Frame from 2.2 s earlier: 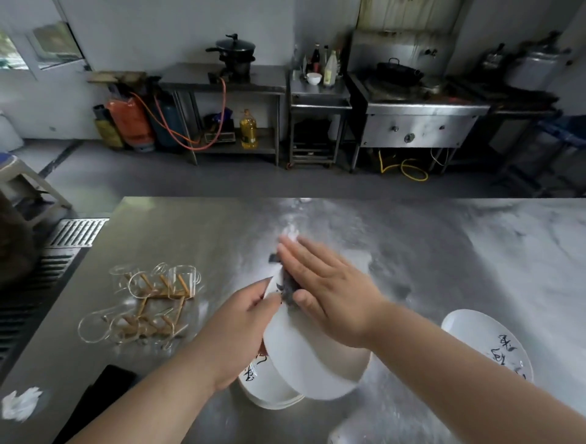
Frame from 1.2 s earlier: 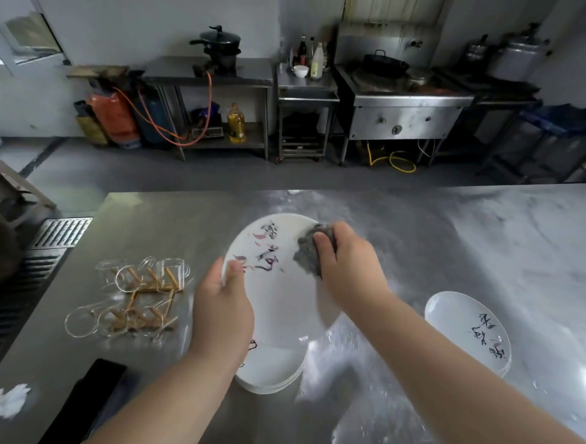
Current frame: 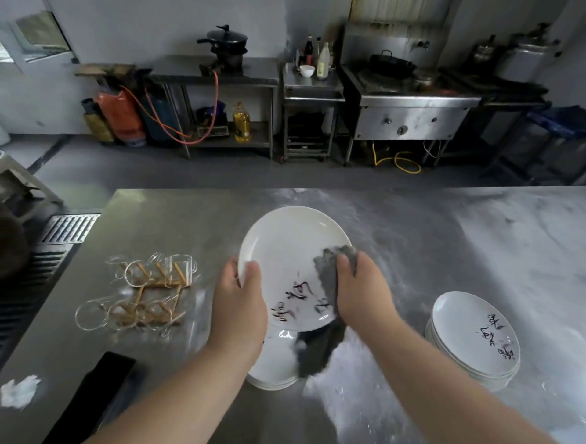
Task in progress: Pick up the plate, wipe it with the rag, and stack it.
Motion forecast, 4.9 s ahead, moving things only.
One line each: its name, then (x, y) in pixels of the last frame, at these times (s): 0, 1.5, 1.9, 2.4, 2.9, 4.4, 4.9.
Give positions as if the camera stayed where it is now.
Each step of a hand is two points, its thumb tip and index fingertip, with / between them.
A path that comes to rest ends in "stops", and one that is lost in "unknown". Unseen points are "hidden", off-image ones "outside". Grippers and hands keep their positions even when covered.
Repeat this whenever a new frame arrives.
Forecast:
white plate with calligraphy: (297, 268) (302, 254) (308, 274) (355, 266) (479, 323) (545, 291) (545, 290)
gray rag: (328, 298) (333, 286) (335, 295) (371, 307) (536, 347) (570, 289) (581, 315)
left hand: (252, 258)/(261, 262) (262, 248)/(277, 244) (258, 238)/(272, 259) (314, 249)/(329, 257) (429, 304)/(444, 306) (536, 277)/(531, 266) (531, 274)/(525, 268)
right hand: (341, 254)/(343, 274) (343, 245)/(344, 267) (347, 280)/(346, 298) (377, 294)/(380, 313) (535, 327)/(547, 353) (575, 313)/(561, 264) outside/(558, 291)

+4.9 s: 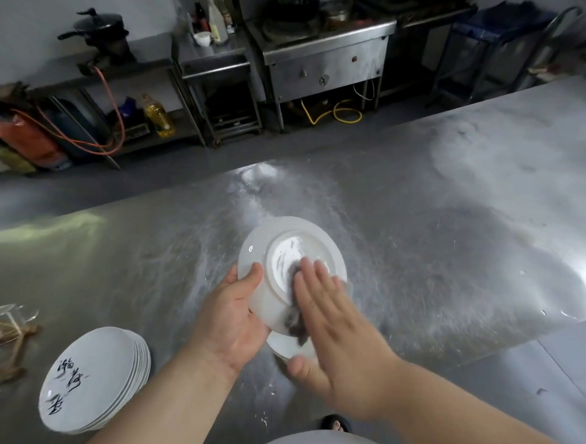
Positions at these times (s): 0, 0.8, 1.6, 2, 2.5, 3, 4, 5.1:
white plate with calligraphy: (292, 276) (299, 302) (288, 267) (282, 281) (272, 249) (279, 274) (279, 269) (293, 300)
gray rag: (298, 307) (324, 281) (331, 272) (316, 247) (304, 273) (309, 265) (309, 278) (376, 352)
left hand: (262, 265)/(281, 251) (274, 287)/(289, 266) (253, 269)/(268, 241) (242, 258)/(278, 250) (245, 245)/(273, 237) (239, 252)/(282, 245) (241, 250)/(282, 244) (257, 282)/(265, 289)
right hand: (284, 355)/(299, 275) (320, 248)/(311, 228) (349, 245)/(333, 255) (318, 215)/(318, 239) (318, 246)/(328, 224) (307, 238)/(317, 201) (309, 251)/(316, 217) (337, 284)/(343, 311)

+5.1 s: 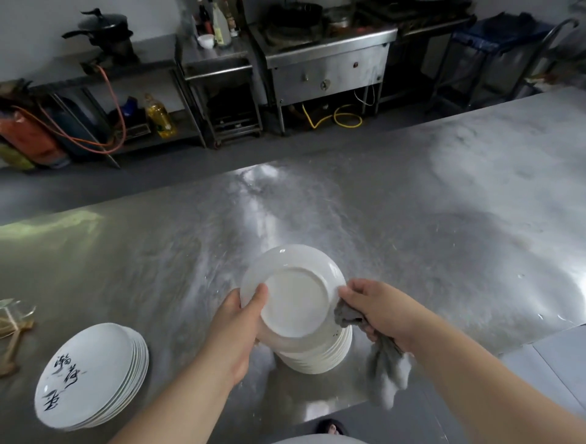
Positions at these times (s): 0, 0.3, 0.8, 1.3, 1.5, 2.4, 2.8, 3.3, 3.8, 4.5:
white plate with calligraphy: (295, 298) (302, 295) (304, 314) stops
white plate with calligraphy: (83, 375) (83, 375) (83, 375) (83, 375) (83, 375) (78, 368) (2, 318) outside outside outside
gray rag: (377, 350) (362, 335) (351, 318) (330, 288) (243, 297) (131, 345) (48, 304) outside outside outside
left hand: (259, 278)/(267, 286) (263, 288)/(274, 288) (271, 308)/(256, 300) (249, 309)/(237, 300) (165, 328)/(158, 328) (41, 375)/(22, 395) outside outside outside outside
right hand: (339, 282)/(344, 309) (350, 291)/(345, 285) (344, 318)/(346, 305) (319, 289)/(324, 281) (232, 302)/(237, 298) (127, 346)/(132, 348) (49, 287)/(46, 280) outside outside outside

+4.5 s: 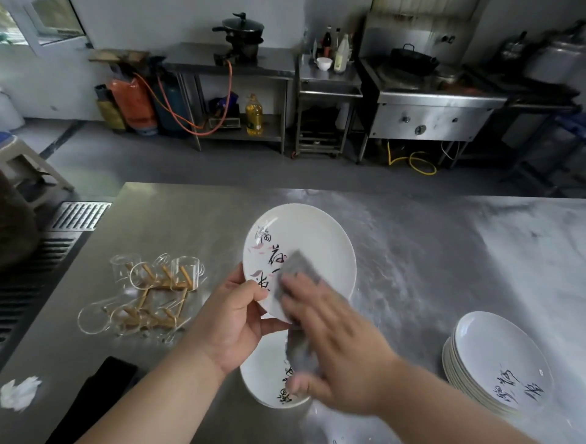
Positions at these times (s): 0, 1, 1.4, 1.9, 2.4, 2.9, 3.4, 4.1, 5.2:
white plate with calligraphy: (299, 265) (304, 251) (327, 287) (318, 288) (308, 261) (321, 266) (306, 245) (315, 259) (363, 318)
gray rag: (297, 288) (345, 246) (340, 290) (343, 294) (350, 259) (367, 233) (328, 288) (345, 272) (440, 381)
left hand: (271, 300)/(282, 261) (278, 282)/(283, 244) (286, 275)/(305, 266) (276, 265)/(290, 258) (267, 263)/(283, 248) (285, 245)/(309, 249) (269, 246)/(282, 234) (279, 252)/(299, 250) (313, 278)/(334, 291)
right hand: (283, 373)/(286, 292) (318, 316)/(330, 249) (323, 298)/(318, 234) (324, 302)/(322, 235) (346, 272)/(342, 234) (385, 254)/(359, 223) (313, 327)/(324, 257) (341, 331)/(338, 262) (418, 299)/(423, 323)

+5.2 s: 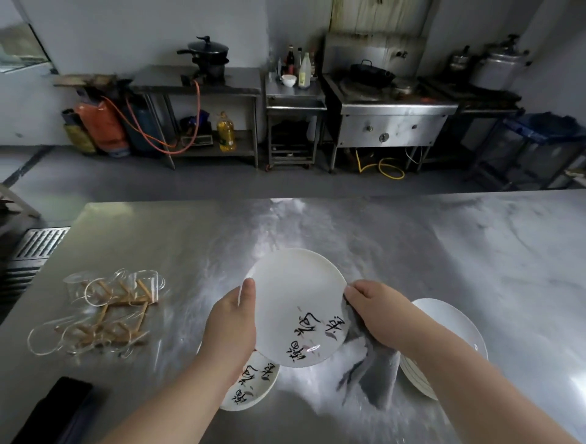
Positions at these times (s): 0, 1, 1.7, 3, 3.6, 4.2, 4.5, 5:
white plate with calligraphy: (295, 308) (475, 329) (533, 353) (525, 319) (523, 336) (518, 310) (500, 319) (514, 297)
gray rag: (368, 359) (427, 299) (468, 353) (495, 307) (468, 281) (496, 298) (469, 280) (497, 309)
left hand: (246, 274)/(267, 286) (394, 301)/(407, 280) (446, 317)/(452, 299) (426, 298)/(448, 276) (451, 298)/(453, 292) (467, 313)/(454, 290) (420, 286)/(435, 279) (455, 296)/(446, 279)
right hand: (348, 287)/(354, 308) (435, 356)/(415, 271) (488, 437)/(445, 327) (510, 301)/(494, 262) (481, 275)/(458, 256) (505, 315)/(492, 276) (488, 293)/(465, 259) (500, 327)/(496, 283)

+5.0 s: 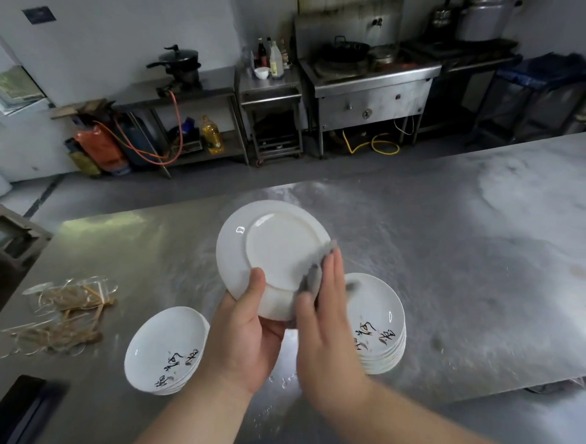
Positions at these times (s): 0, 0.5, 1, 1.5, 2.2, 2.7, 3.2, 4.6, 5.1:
white plate with calligraphy: (275, 260) (294, 299) (309, 261) (356, 307) (367, 308) (362, 312) (367, 311) stops
white plate with calligraphy: (167, 349) (167, 349) (167, 349) (167, 349) (167, 349) (167, 349) (167, 349) (115, 254) (110, 253)
gray rag: (314, 275) (323, 249) (349, 256) (428, 333) (417, 346) (404, 321) (304, 292) (97, 246) (84, 238)
left hand: (263, 266)/(281, 251) (253, 264)/(287, 265) (286, 253)/(304, 251) (326, 283)/(340, 285) (335, 294)/(327, 300) (332, 302)/(317, 294) (226, 301)/(217, 307) (70, 246)/(95, 235) (57, 238)/(99, 235)
right hand: (303, 292)/(327, 249) (323, 250)/(309, 234) (339, 263)/(365, 241) (400, 284)/(412, 312) (407, 319)/(411, 310) (398, 320)/(407, 315) (297, 297)/(302, 293) (60, 292)/(100, 233) (22, 314)/(67, 248)

